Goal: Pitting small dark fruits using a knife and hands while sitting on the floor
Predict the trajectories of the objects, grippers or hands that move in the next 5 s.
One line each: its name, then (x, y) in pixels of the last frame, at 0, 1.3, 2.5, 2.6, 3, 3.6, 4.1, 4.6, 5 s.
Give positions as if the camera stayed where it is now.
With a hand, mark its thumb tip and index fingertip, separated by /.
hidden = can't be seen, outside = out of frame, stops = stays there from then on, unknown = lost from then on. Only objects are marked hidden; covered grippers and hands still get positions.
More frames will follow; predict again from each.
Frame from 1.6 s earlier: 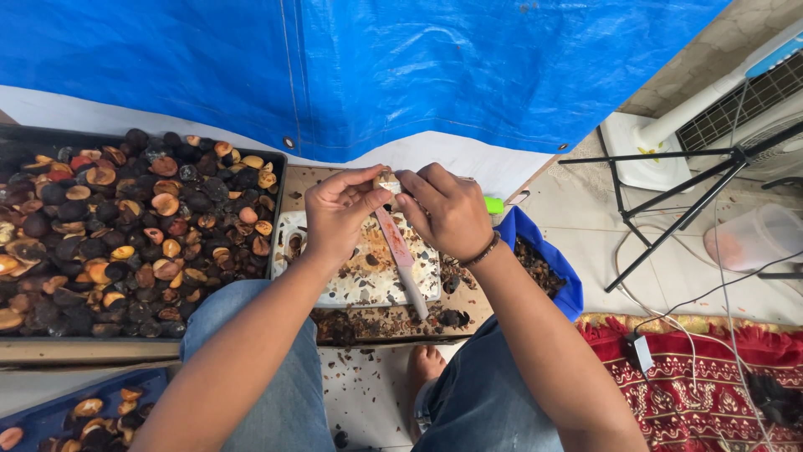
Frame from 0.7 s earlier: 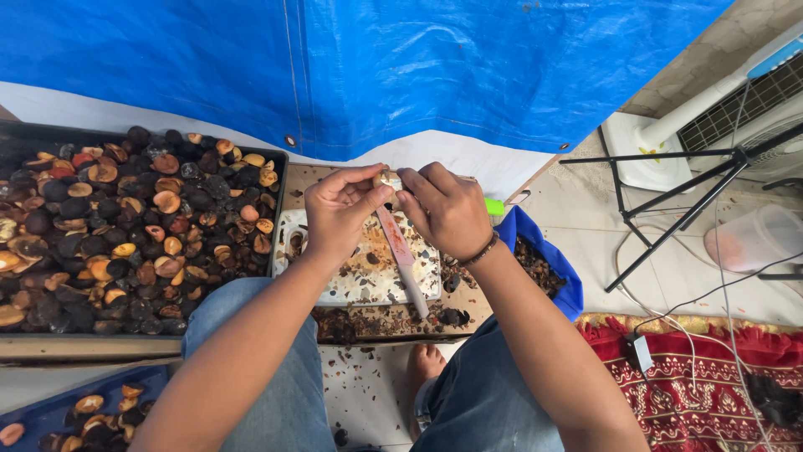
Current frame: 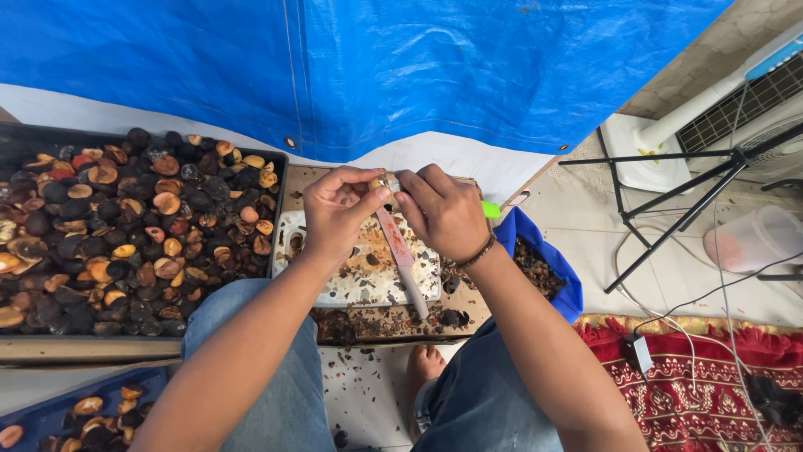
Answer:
right hand: (398, 195)/(397, 178) (411, 176)/(409, 180) (399, 200)/(405, 188) (398, 201)/(403, 188) (397, 198)/(402, 187) (400, 193)/(405, 183) (398, 196)/(400, 185) (397, 192)/(401, 179) (420, 180)/(410, 160)

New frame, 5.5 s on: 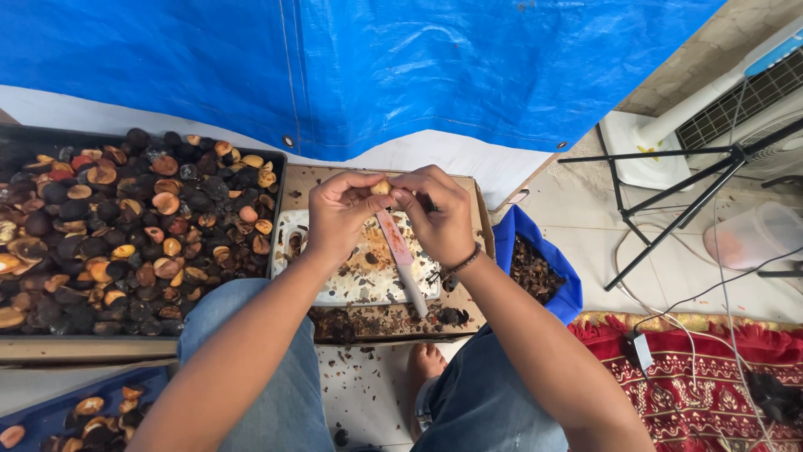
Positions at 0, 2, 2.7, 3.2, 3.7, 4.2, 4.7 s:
green-handled paring knife: (427, 202) (406, 228) (440, 217) (439, 213) (430, 214) stops
small dark-skinned fruit piece: hidden hidden hidden (387, 175) (389, 178) (389, 187) (383, 192)
left hand: (397, 198)/(383, 173) (57, 386)/(6, 430) (416, 213)/(424, 174) (382, 177)/(382, 155) (380, 183)/(382, 159) (384, 195)/(385, 173) (380, 200)/(376, 177)
right hand: (392, 188)/(388, 182) (368, 213)/(368, 197) (427, 180)/(415, 167) (393, 197)/(399, 176) (394, 194)/(392, 183) (439, 206)/(413, 194) (407, 214)/(409, 200)

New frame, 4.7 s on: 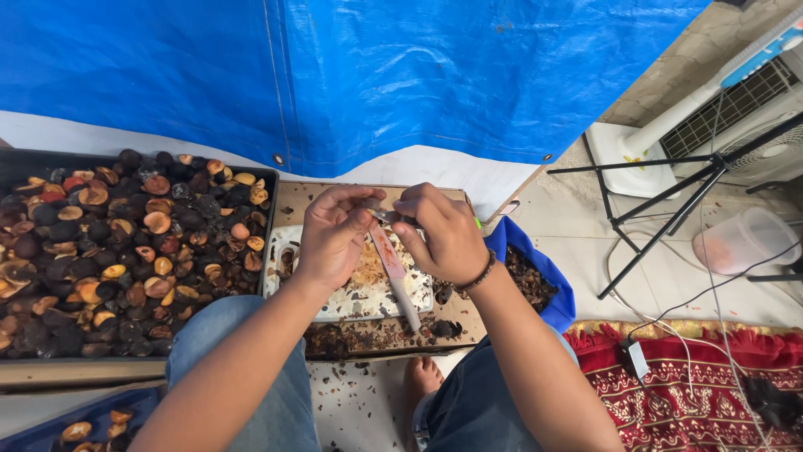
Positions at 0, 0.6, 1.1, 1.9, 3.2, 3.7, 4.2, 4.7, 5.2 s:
right hand: (395, 225)/(398, 212) (386, 231)/(388, 216) (385, 226)/(389, 213) (386, 226)/(390, 215) (384, 209)/(380, 206) (389, 206)/(385, 209) (394, 205)/(385, 199) (387, 227)/(390, 214) (390, 223)/(385, 207)

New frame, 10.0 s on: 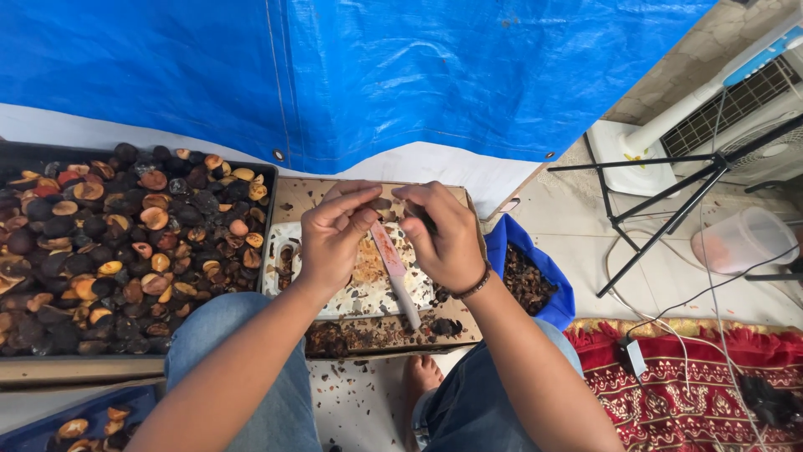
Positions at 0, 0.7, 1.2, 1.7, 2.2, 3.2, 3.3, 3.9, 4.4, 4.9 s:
left hand: (374, 210)/(377, 190) (377, 212)/(369, 188) (389, 222)/(377, 189) (397, 227)/(386, 191) (381, 212)/(375, 178) (383, 206)/(370, 178) (383, 202)/(371, 175) (387, 202)/(375, 175) (384, 197)/(375, 175) (380, 200)/(371, 180)
right hand: (402, 216)/(394, 197) (386, 210)/(384, 206) (391, 209)/(397, 211) (409, 197)/(407, 203) (428, 199)/(412, 182) (392, 211)/(398, 200) (393, 210)/(399, 199) (389, 207)/(395, 198) stops

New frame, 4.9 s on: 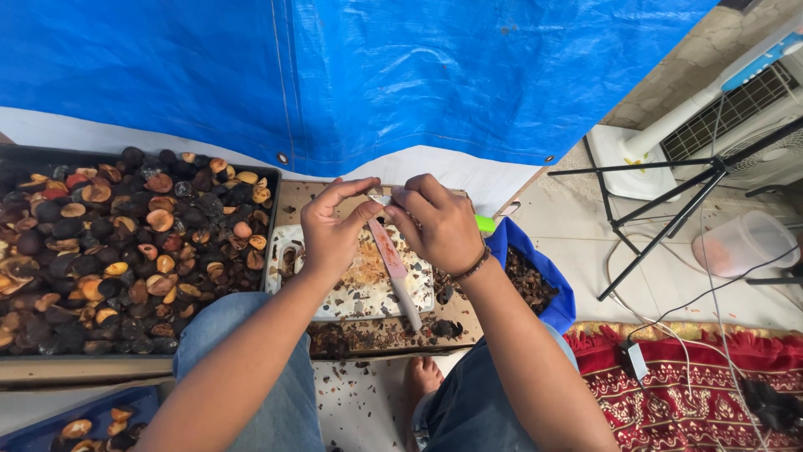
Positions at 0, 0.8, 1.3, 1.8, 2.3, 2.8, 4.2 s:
small dark-skinned fruit piece: (376, 193) (378, 194) (376, 194) (378, 194) (377, 195) (382, 197) (390, 210)
left hand: (382, 201)/(372, 182) (387, 202)/(377, 181) (383, 202)/(372, 181) (385, 202)/(376, 185) (384, 204)/(374, 183) (391, 207)/(382, 185) (395, 217)/(387, 193)
right hand: (389, 207)/(394, 199) (393, 205)/(396, 199) (392, 208)/(394, 201) (394, 207)/(397, 200) (393, 206)/(395, 200) (405, 201)/(396, 189) (405, 197)/(409, 200)

